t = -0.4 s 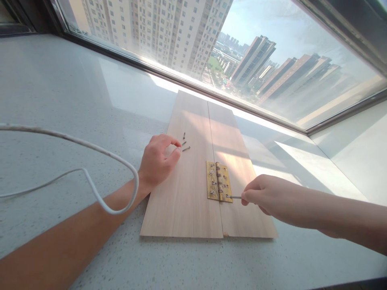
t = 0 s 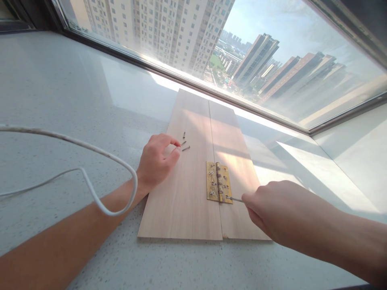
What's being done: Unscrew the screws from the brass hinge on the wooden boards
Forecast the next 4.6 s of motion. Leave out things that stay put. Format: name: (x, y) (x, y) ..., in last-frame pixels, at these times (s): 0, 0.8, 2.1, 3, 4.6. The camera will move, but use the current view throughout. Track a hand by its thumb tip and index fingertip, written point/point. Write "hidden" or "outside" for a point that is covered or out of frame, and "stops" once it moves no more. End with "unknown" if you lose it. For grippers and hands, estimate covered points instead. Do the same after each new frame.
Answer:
right hand: (267, 212)/(269, 223) (245, 194)/(237, 196) (248, 200)/(252, 212) (249, 197)/(261, 217) (250, 203)/(265, 216)

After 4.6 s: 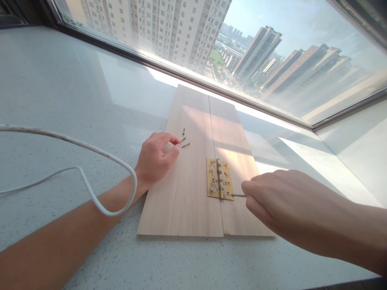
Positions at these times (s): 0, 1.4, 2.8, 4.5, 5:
right hand: (252, 199)/(267, 213) (250, 199)/(266, 208) (248, 194)/(268, 214) (254, 194)/(261, 211) (274, 214)/(265, 224)

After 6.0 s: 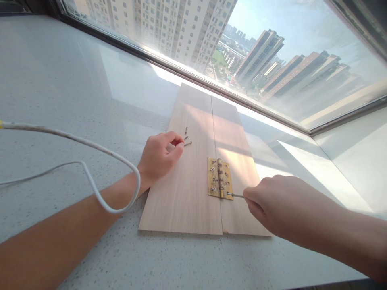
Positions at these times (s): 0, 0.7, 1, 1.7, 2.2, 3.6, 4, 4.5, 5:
dark-handled screwdriver: (244, 197) (245, 196) (250, 195) (252, 203) (244, 199) (244, 198) (252, 197) (249, 199) (247, 196)
right hand: (263, 203)/(272, 217) (255, 200)/(262, 215) (251, 195)/(245, 196) (256, 195)/(253, 213) (269, 210)/(274, 225) (273, 205)/(271, 214) (254, 198)/(265, 211) (253, 199)/(272, 214) unknown

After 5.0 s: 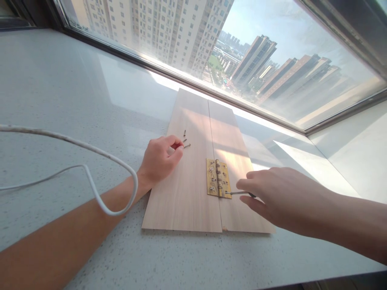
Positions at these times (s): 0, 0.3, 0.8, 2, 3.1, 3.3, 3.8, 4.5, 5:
dark-handled screwdriver: (244, 193) (242, 192) (241, 195) (248, 195) (266, 191) (291, 176) (257, 170) stops
small metal screw: (227, 192) (227, 192) (230, 192) (233, 193) (234, 193) hidden hidden hidden (202, 149)
left hand: (181, 147)/(183, 149) (181, 147)/(183, 150) (182, 147)/(183, 150) (182, 147)/(183, 150) (235, 195)/(234, 195) (236, 196)/(234, 197) (239, 192)/(230, 192) (216, 149)/(206, 152) (201, 152)/(196, 152)

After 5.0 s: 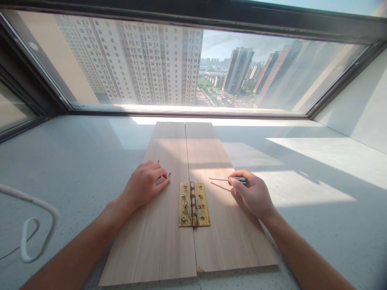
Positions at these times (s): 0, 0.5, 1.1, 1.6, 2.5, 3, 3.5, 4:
dark-handled screwdriver: (229, 180) (233, 174) (194, 165) (187, 171) (179, 174) (179, 174) (179, 175) hidden
left hand: (168, 179)/(165, 180) (167, 176)/(167, 176) (171, 172)/(165, 180) stops
right hand: (231, 178)/(231, 181) (234, 168)/(234, 172) (196, 141)/(194, 152) (186, 159)/(183, 160) (169, 174)/(177, 171) (171, 172)/(180, 186) (174, 161)/(177, 173) (161, 168)/(178, 185)

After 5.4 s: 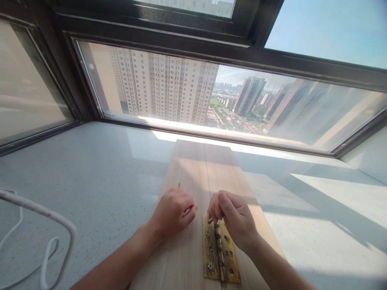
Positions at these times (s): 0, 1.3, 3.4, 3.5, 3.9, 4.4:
left hand: (195, 205)/(188, 213) (195, 207)/(187, 215) (229, 225)/(236, 240) (238, 223)/(221, 233) (220, 208)/(211, 230) (220, 226)/(219, 226)
right hand: (219, 194)/(220, 218) (203, 213)/(218, 220) unknown

